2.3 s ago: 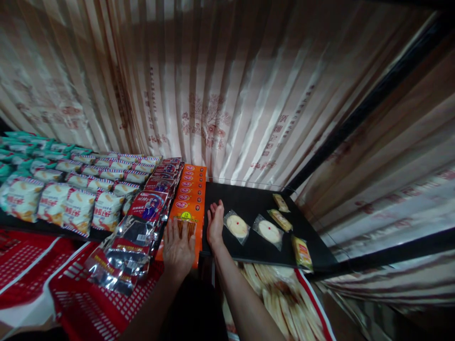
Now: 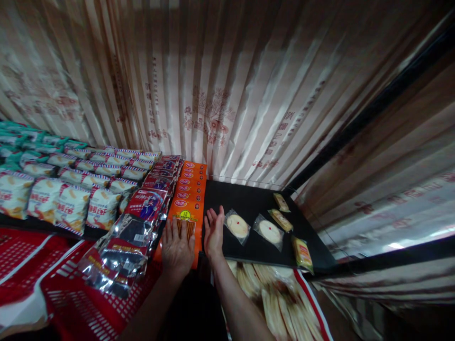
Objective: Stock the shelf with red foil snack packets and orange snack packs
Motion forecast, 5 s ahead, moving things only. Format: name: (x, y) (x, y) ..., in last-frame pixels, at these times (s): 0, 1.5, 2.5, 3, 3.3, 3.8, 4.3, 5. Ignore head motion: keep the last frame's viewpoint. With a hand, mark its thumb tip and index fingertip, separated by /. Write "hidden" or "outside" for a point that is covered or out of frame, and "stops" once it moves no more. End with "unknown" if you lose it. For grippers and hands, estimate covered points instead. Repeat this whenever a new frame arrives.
left hand: (189, 235)/(183, 221) (190, 236)/(183, 221) (189, 236)/(183, 222) (195, 220)/(190, 206) (201, 194)/(194, 184) (199, 186)/(191, 179) (200, 188)/(191, 180) (201, 189)/(194, 183)
right hand: (224, 215)/(221, 208) (213, 219)/(204, 221) (220, 211)/(212, 207) (220, 200)/(212, 197) (220, 191)/(214, 189) (216, 183)/(211, 184) stops

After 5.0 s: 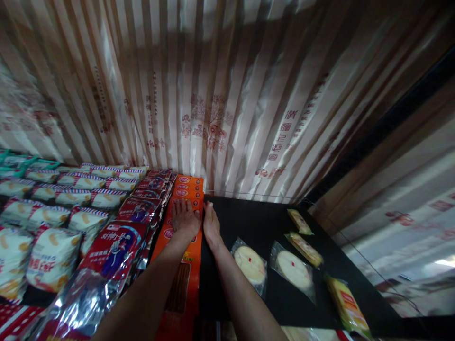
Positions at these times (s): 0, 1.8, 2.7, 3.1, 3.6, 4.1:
left hand: (195, 211)/(187, 202) (197, 211)/(191, 201) (192, 223)/(184, 211) stops

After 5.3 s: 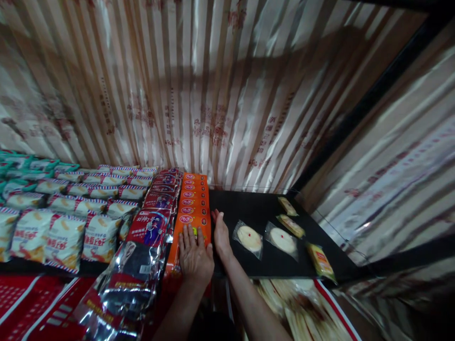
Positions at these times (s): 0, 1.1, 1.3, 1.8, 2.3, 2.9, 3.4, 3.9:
round white cake in clear wrapper: (249, 239) (249, 239) (249, 239) (249, 239) (249, 239) (249, 239) (247, 238) (250, 258)
left hand: (207, 244)/(200, 230) (206, 245)/(198, 230) (207, 245)/(199, 229) (207, 249)/(198, 232) (206, 249)/(198, 232) (212, 257)/(205, 238) (245, 305)/(237, 275) outside
right hand: (222, 213)/(215, 210) (218, 210)/(212, 209) (220, 211)/(214, 209) (222, 223)/(216, 218) (220, 220)/(214, 216) (224, 236)/(222, 226) (245, 254)/(239, 240) (267, 271)/(256, 268)

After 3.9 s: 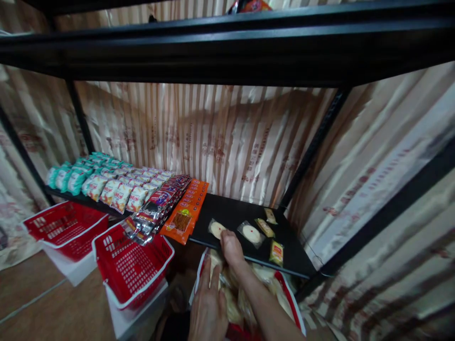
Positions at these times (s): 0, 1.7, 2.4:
round white cake in clear wrapper: (218, 230) (255, 292) (227, 235)
right hand: (226, 238)/(221, 238) (263, 297)/(262, 300) (231, 235)/(231, 243)

